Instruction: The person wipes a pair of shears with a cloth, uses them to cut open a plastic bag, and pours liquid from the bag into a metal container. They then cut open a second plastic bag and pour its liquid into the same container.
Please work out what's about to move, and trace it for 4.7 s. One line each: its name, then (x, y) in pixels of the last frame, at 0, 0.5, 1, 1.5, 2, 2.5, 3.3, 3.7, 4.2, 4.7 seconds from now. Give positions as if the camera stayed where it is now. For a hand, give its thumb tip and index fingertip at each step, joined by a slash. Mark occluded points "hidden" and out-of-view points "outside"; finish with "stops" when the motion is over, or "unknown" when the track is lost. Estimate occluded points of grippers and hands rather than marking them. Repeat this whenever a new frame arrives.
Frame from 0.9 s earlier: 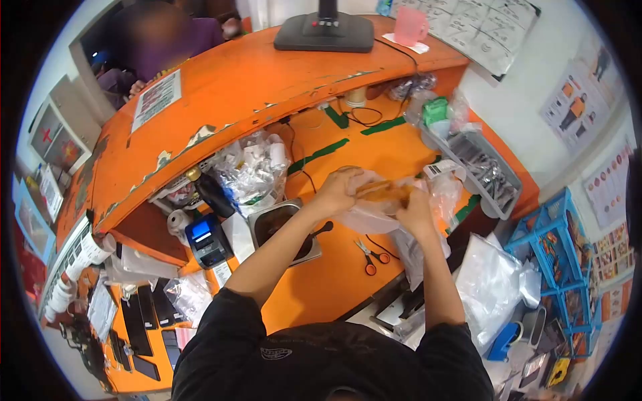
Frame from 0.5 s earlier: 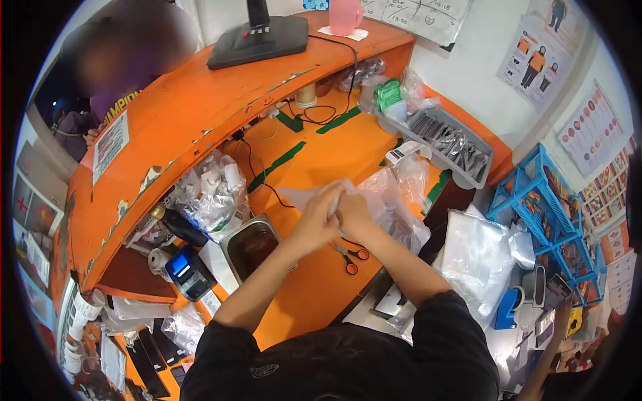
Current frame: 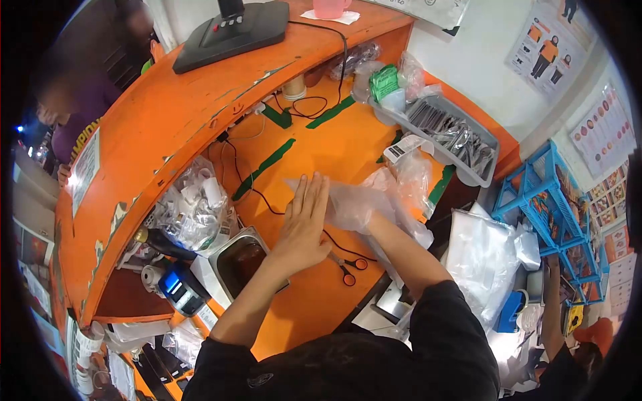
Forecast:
small translucent plastic bag: (341, 204) (300, 179) (290, 175) stops
clear plastic bag with receipt attached: (412, 172) (407, 167) (327, 205) (200, 383) hidden (46, 191) hidden hidden hidden hidden
translucent plastic bag of dark liquid: (399, 219) (399, 219) (399, 219) (399, 219) (399, 219) (399, 219) (399, 219) (399, 219) (399, 219) (383, 247)
orange-handled scissors: (346, 267) (346, 267) (346, 267) (346, 267) (346, 267) (346, 267) (346, 267) (346, 267) (345, 273) (332, 283)
left hand: (324, 227)/(334, 182) (288, 171)/(290, 138) (358, 253)/(349, 219) (215, 379)/(220, 351) (75, 329)/(76, 307) (59, 179)/(58, 195) (215, 370)/(211, 366) (340, 373)/(339, 346) (307, 361)/(304, 356) (275, 359)/(274, 351)
right hand: (327, 214)/(320, 208) (402, 154)/(415, 147) (351, 196)/(346, 184) (207, 395)/(198, 382) outside (231, 327)/(229, 323) (303, 368)/(307, 361) (404, 375)/(388, 342) (351, 279)/(357, 273) (352, 255)/(362, 244)

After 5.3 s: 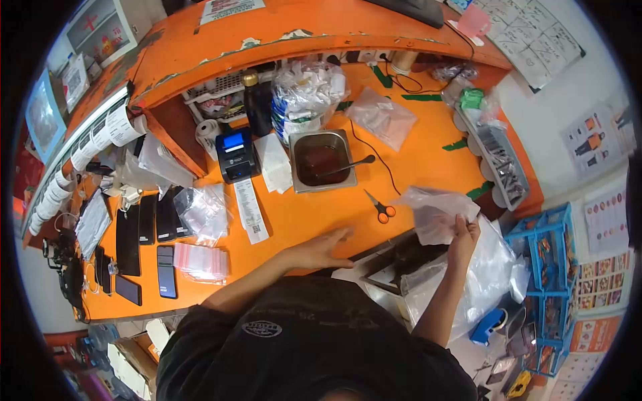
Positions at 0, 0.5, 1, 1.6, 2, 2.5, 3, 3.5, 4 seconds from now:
translucent plastic bag of dark liquid: (437, 214) (357, 230) (315, 224) (315, 231) (294, 226) (307, 228) (317, 197) stops
orange-handled scissors: (381, 209) hidden hidden (380, 209) (378, 205) (379, 211) (398, 211) (375, 212) (374, 199)
left hand: (351, 261)/(352, 228) (327, 215)/(335, 211) (272, 216)/(266, 225) (311, 237)/(321, 225) (330, 249)/(338, 237) (331, 224)/(345, 220) (337, 186)/(350, 186) (345, 197)/(349, 195) (346, 192)/(351, 188)
right hand: (458, 214)/(459, 205) (383, 246)/(392, 221) (349, 235)/(352, 230) (377, 218)/(380, 207) (382, 215)/(386, 204) (385, 225)/(386, 221) (395, 224)/(397, 213) (383, 242)/(383, 213) (375, 233)/(391, 214)

